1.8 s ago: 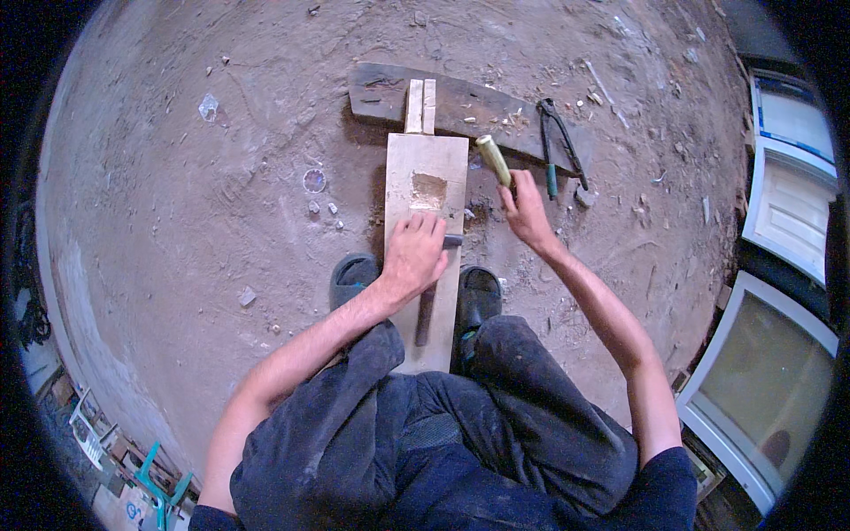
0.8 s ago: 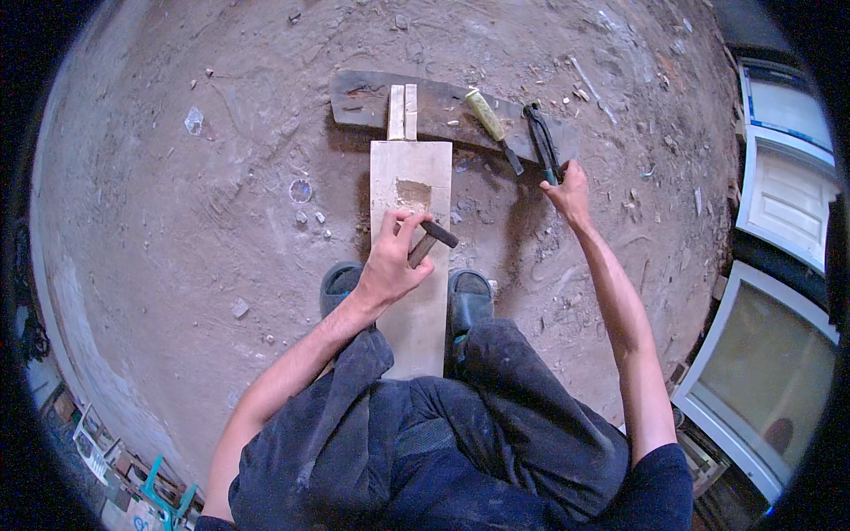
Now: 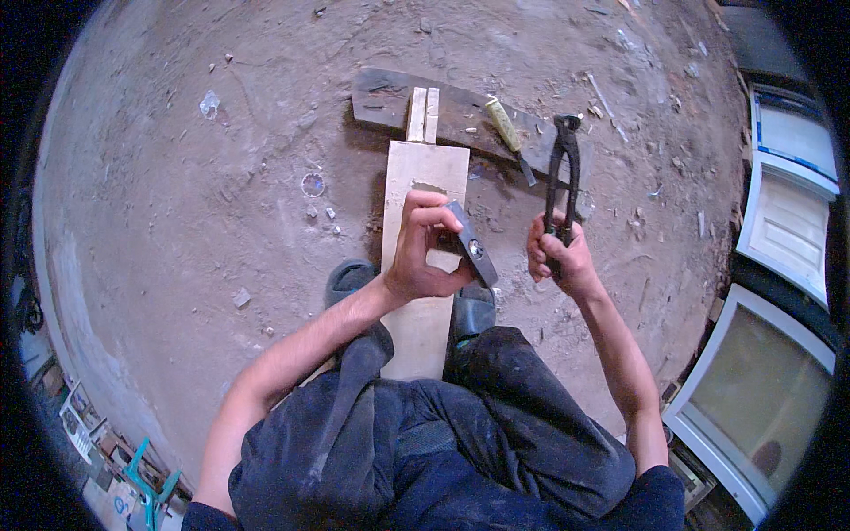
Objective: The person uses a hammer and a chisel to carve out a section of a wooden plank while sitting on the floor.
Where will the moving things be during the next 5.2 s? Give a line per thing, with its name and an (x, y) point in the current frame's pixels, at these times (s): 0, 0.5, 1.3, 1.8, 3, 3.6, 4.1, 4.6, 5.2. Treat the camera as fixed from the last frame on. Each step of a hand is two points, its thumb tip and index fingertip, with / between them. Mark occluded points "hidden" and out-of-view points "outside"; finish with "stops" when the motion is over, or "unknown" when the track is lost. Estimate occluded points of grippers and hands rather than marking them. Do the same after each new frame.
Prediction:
black pincers with green grip: (562, 196) (518, 175) (541, 240) (549, 253) (626, 249) (571, 257) (522, 259) (608, 276) (595, 281)
left hand: (474, 259)/(458, 218) (465, 260)/(440, 203) (489, 278)/(473, 174) (495, 293)/(488, 185) (488, 296)/(485, 187) (487, 294)/(484, 187) (487, 290)/(481, 186) (486, 291)/(483, 192) (479, 285)/(475, 182)
right hand: (538, 240)/(538, 233) (481, 265)/(496, 232) (540, 271)/(550, 265) (565, 271)/(569, 266) (579, 256)/(590, 254) (579, 260)/(587, 262) (571, 265)/(574, 261) (581, 264)/(584, 262) (581, 266)/(588, 265)

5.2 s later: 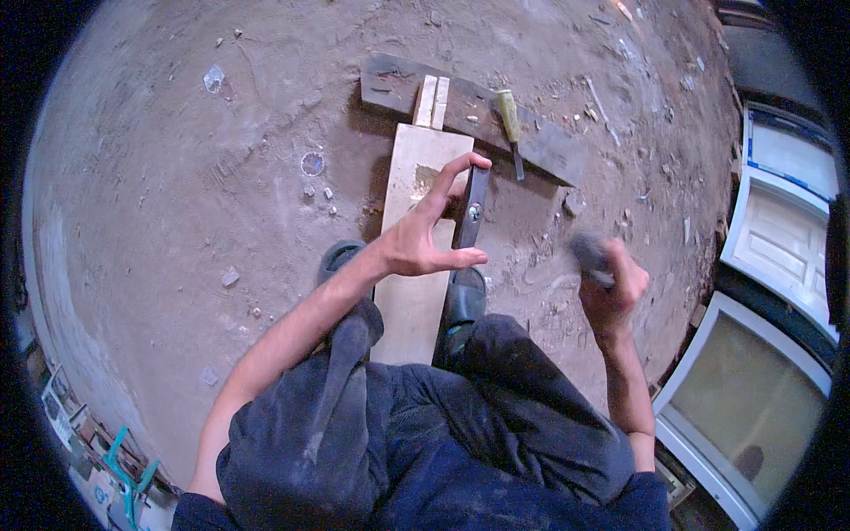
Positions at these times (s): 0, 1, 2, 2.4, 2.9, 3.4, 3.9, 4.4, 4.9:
hammer with wooden handle: (460, 211) (461, 215) (458, 208) (460, 208) (443, 194) (444, 203) (511, 258) (521, 299) (538, 273)
chisel with yellow-green handle: (513, 133) (513, 133) (513, 133) (513, 133) (513, 133) (513, 133) (513, 133) (512, 136) (489, 152)
black pincers with green grip: (592, 260) (631, 271) (574, 246) (538, 240) (568, 156) stops
left hand: (481, 262)/(482, 164) (482, 264)/(484, 161) (480, 262)/(478, 154) (479, 262)/(478, 156) (449, 236)/(457, 169) (376, 145)/(444, 148) (476, 196)/(482, 173) (493, 116)/(506, 111) (492, 180)/(501, 153)
right hand: (576, 250)/(583, 249) (573, 249)/(582, 246) (577, 252)/(578, 245) (563, 246)/(569, 246) (568, 175)/(582, 174) (524, 186)/(526, 176) (501, 283)/(509, 290) (510, 314)/(516, 327) (522, 287)/(528, 306)

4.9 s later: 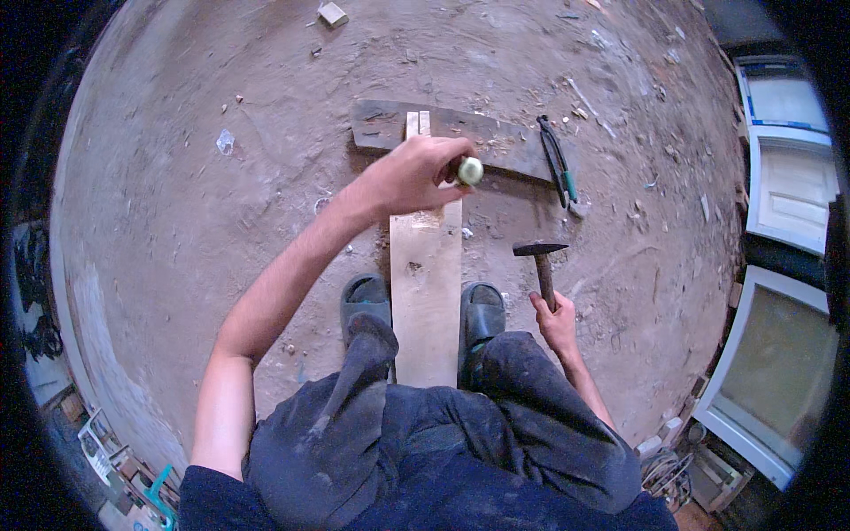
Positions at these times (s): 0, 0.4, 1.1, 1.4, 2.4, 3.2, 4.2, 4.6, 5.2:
hammer with wooden handle: (546, 279) (544, 277) (559, 277) (558, 276) (563, 255) (565, 248) (562, 249) (557, 250) (551, 257)
chisel with yellow-green handle: (460, 171) (473, 240) (477, 230) (478, 225) (479, 218) (477, 217) (470, 220) stops
left hand: (469, 197)/(473, 170) (504, 261)/(516, 235) (509, 234)/(512, 229) (511, 224)/(511, 219) (508, 216)/(508, 210) (511, 214)/(510, 207) (506, 220)/(504, 213) stops
right hand: (532, 295)/(541, 313) (531, 293)/(539, 308) (547, 290)/(550, 304) (545, 288)/(545, 298) (558, 260)/(553, 278) (568, 251)/(560, 272) (562, 253)/(553, 271) (558, 254)/(552, 273) (555, 259)/(551, 279)

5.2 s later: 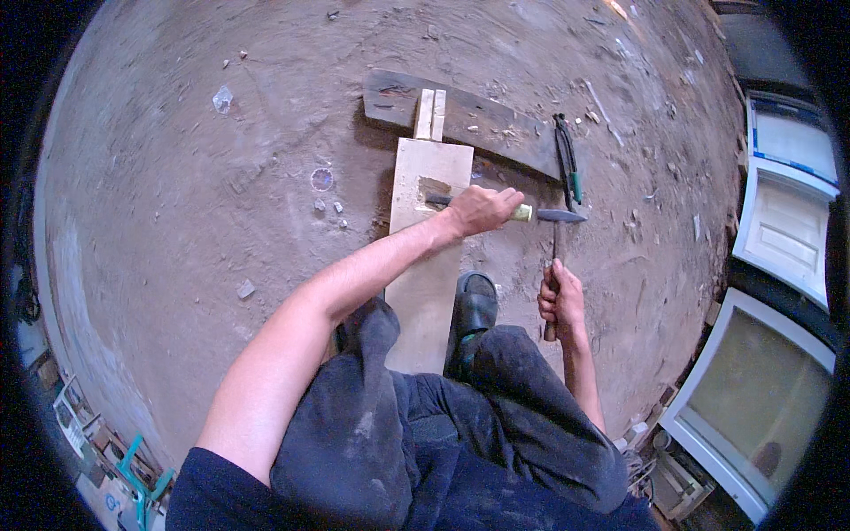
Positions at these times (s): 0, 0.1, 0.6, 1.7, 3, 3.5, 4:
hammer with wooden handle: (556, 258) (575, 257) (551, 259) (580, 264) (579, 270) (572, 263) (579, 267)
left hand: (515, 208)/(511, 204) (515, 208)/(511, 204) (510, 211)/(510, 205) (511, 211)/(510, 205) (510, 227)/(515, 214) (518, 220)/(519, 212) (511, 212)/(513, 201)
right hand: (561, 260)/(554, 279) (575, 260)/(563, 276) (563, 256)/(552, 276) (582, 262)/(565, 272) (582, 272)/(568, 285) stops

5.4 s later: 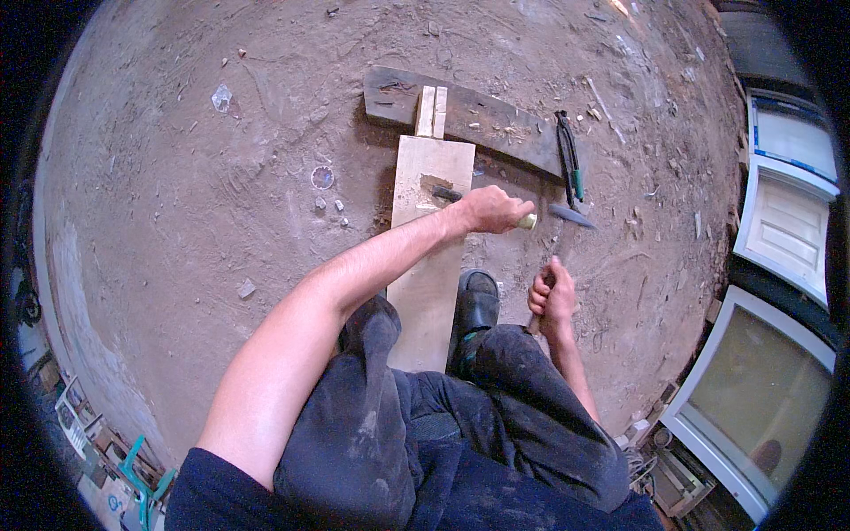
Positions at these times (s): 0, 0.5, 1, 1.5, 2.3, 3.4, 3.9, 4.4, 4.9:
hammer with wooden handle: (556, 254) (557, 260) (574, 259) (566, 255) (581, 257) (563, 246) (583, 255) (584, 255) (593, 266)
left hand: (517, 220)/(517, 211) (517, 207)/(513, 193) (516, 216)/(508, 201) (511, 216)/(505, 201) (514, 216)/(503, 201) (507, 216)/(502, 206) (514, 220)/(509, 213) stops
right hand: (556, 258)/(546, 272) (556, 266)/(546, 283) (577, 256)/(563, 271) (567, 258)/(560, 276) (584, 252)/(572, 268) (562, 249)/(554, 267) (585, 257)/(574, 271) (586, 256)/(574, 272) (589, 268)/(571, 279)

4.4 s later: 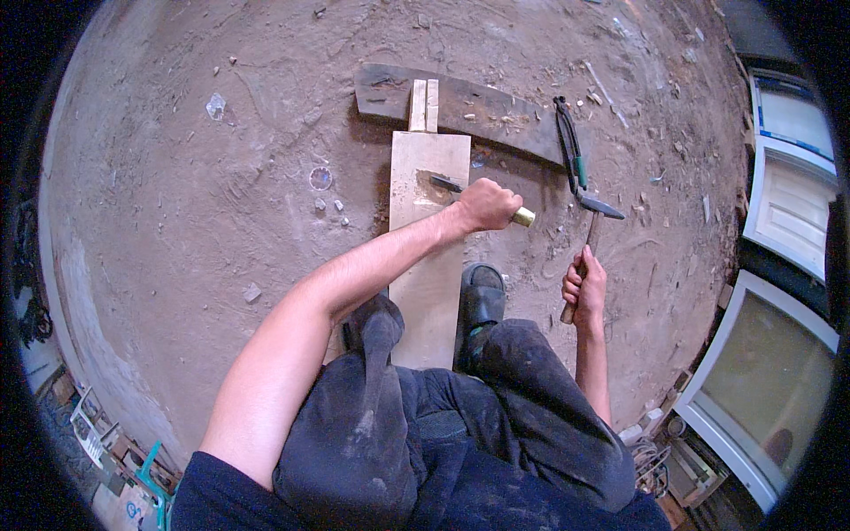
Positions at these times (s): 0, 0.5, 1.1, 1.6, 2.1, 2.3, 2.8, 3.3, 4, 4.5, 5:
hammer with wooden handle: (588, 246) (598, 256) (583, 264) (561, 253) (546, 254) (591, 265) (580, 261) (540, 257) (595, 270) (589, 262) (579, 258)
right hand: (591, 246)/(579, 262) (594, 258)/(576, 270) (582, 265)/(564, 274) (564, 255)/(550, 272) (553, 259)/(540, 279) (587, 265)/(567, 274) (577, 261)/(560, 274) (559, 259)/(545, 274) (591, 263)/(574, 272) (589, 258)/(572, 265) (584, 258)/(570, 270)

